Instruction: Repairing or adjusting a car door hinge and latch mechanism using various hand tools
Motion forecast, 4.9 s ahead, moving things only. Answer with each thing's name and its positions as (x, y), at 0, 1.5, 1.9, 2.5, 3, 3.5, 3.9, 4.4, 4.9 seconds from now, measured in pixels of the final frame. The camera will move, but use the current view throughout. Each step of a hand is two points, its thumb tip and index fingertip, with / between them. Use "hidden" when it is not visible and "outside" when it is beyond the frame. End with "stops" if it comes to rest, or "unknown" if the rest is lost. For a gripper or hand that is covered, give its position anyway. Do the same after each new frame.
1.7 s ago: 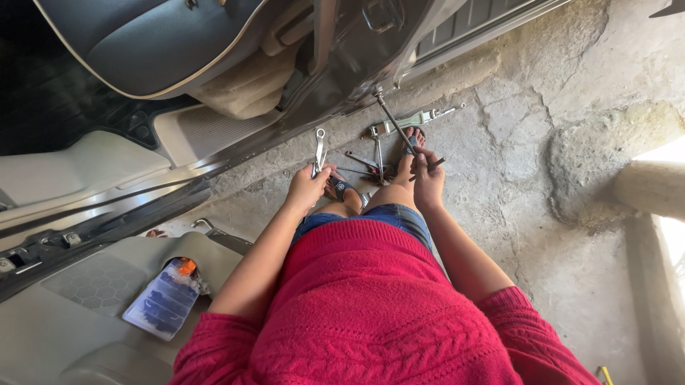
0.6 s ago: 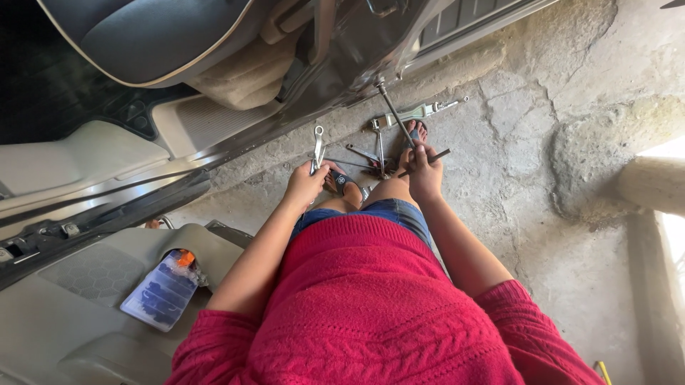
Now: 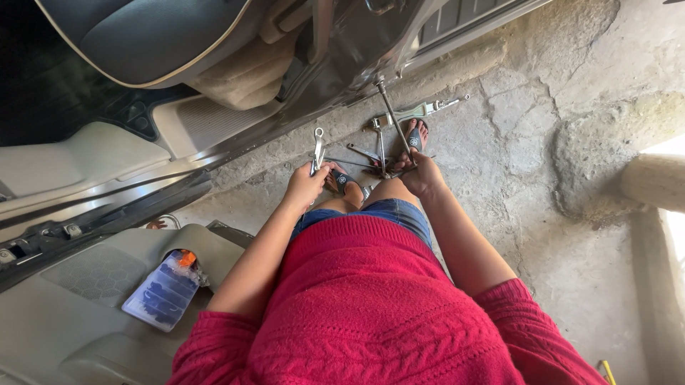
T-handle socket wrench: (398, 125) (401, 124) (400, 124) (396, 141) (408, 132) (398, 126) stops
bunch of silver ring spanners: (317, 154) (321, 154) (320, 155) (322, 154) (327, 152) (325, 154) (338, 150) stops
left hand: (327, 168)/(330, 167) (330, 170)/(334, 167) (329, 170)/(333, 168) (332, 167)/(336, 167) (336, 167)/(339, 166) (335, 168)/(337, 167) (343, 167)/(345, 165) stops
right hand: (413, 151)/(409, 151) (424, 154)/(409, 157) (419, 155)/(411, 158) (421, 166)/(421, 154) (411, 172)/(402, 168) (408, 168)/(399, 164) (407, 168)/(397, 164) (407, 167)/(396, 163) (404, 159)/(403, 148)

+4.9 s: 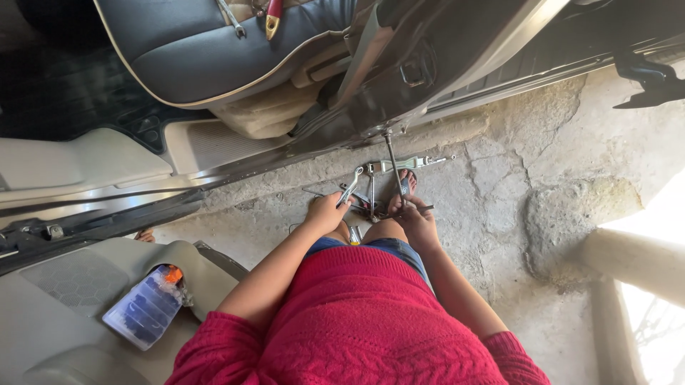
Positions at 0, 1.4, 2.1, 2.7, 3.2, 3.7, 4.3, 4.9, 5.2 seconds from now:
T-handle socket wrench: (395, 171) (405, 169) (396, 178) (364, 199) (321, 197) (305, 227) (287, 200) (188, 229) (159, 240)
bunch of silver ring spanners: (349, 189) (345, 191) (341, 190) (334, 184) (274, 179) (274, 217) (247, 205) (127, 279) (122, 298)
left hand: (350, 205)/(352, 204) (347, 205)/(347, 205) (343, 205)/(344, 205) (341, 195)/(335, 206) (291, 178)/(306, 182) (286, 207)/(303, 205) (268, 213)/(282, 215) (152, 279)/(170, 276) (140, 295)/(160, 291)
right hand: (402, 203)/(401, 194) (423, 197)/(462, 183) (398, 202)/(395, 218) (377, 225)/(385, 237) (343, 221)/(359, 225) (346, 226)/(324, 225) (324, 207)/(356, 223) (226, 228)/(257, 243) (191, 235)/(228, 246)

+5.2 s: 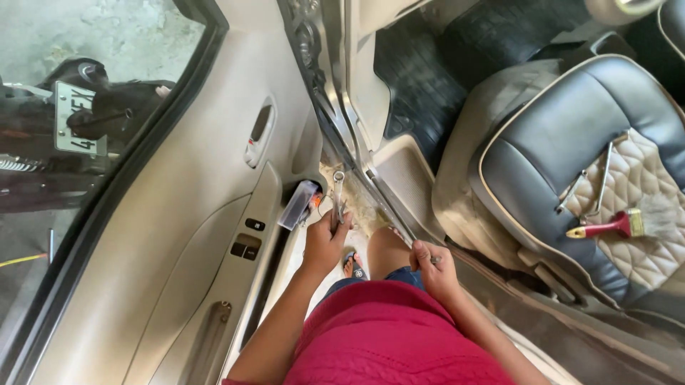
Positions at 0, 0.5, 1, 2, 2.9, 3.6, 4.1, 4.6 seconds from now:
T-handle socket wrench: (393, 210) (374, 138) (371, 40) outside outside (340, 50) (339, 60) (344, 57)
bunch of silver ring spanners: (337, 199) (333, 171) (336, 162) (316, 144) (313, 142) (315, 147) stops
left hand: (350, 215)/(349, 224) (346, 187)/(343, 201) (349, 176)/(348, 188) (326, 158)/(328, 170) stops
right hand: (415, 239)/(410, 268) (401, 161)/(403, 194) (385, 109)/(379, 123) (314, 30)/(310, 44) (334, 36)/(330, 58) (350, 73)/(358, 103) (342, 102)/(347, 98) (351, 84)/(355, 106)

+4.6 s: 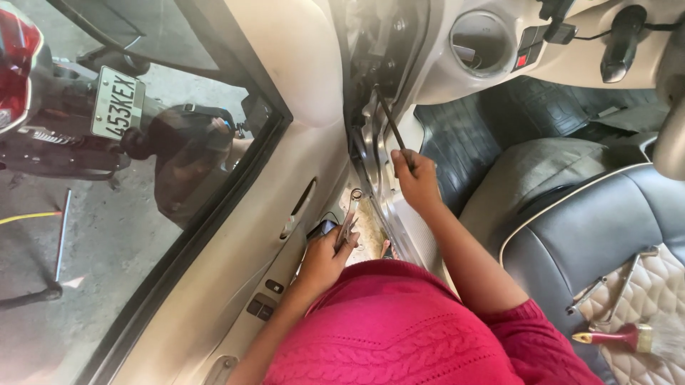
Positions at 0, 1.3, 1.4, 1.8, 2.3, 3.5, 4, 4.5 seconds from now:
T-handle socket wrench: (393, 126) (385, 110) (385, 99) (375, 79) (376, 84) (383, 116) (394, 61) (400, 128)
right hand: (394, 153)/(394, 174) (390, 160)/(381, 172) (390, 152)/(380, 164) (369, 118)/(367, 132) (375, 132)/(372, 147) (386, 145)/(382, 155) (400, 78)/(406, 74) (411, 156)/(395, 150)

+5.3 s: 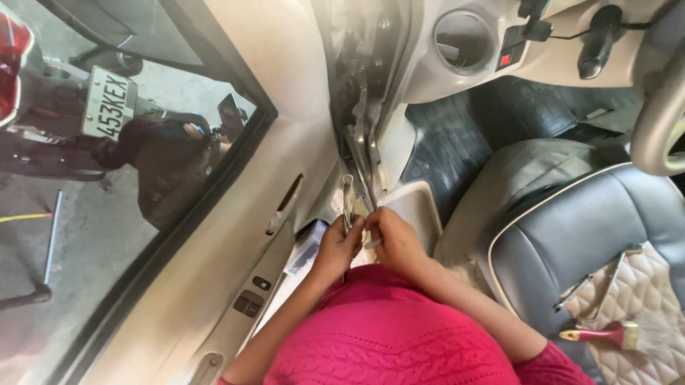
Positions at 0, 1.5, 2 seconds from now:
T-handle socket wrench: (366, 187) (492, 277) (619, 276)
bunch of silver ring spanners: (348, 203) (437, 262) (434, 255)
left hand: (360, 217)/(364, 228) (440, 269)/(447, 280) (442, 260)/(450, 270)
right hand: (376, 232)/(369, 226) (469, 323)/(467, 301) (555, 285)/(592, 278)

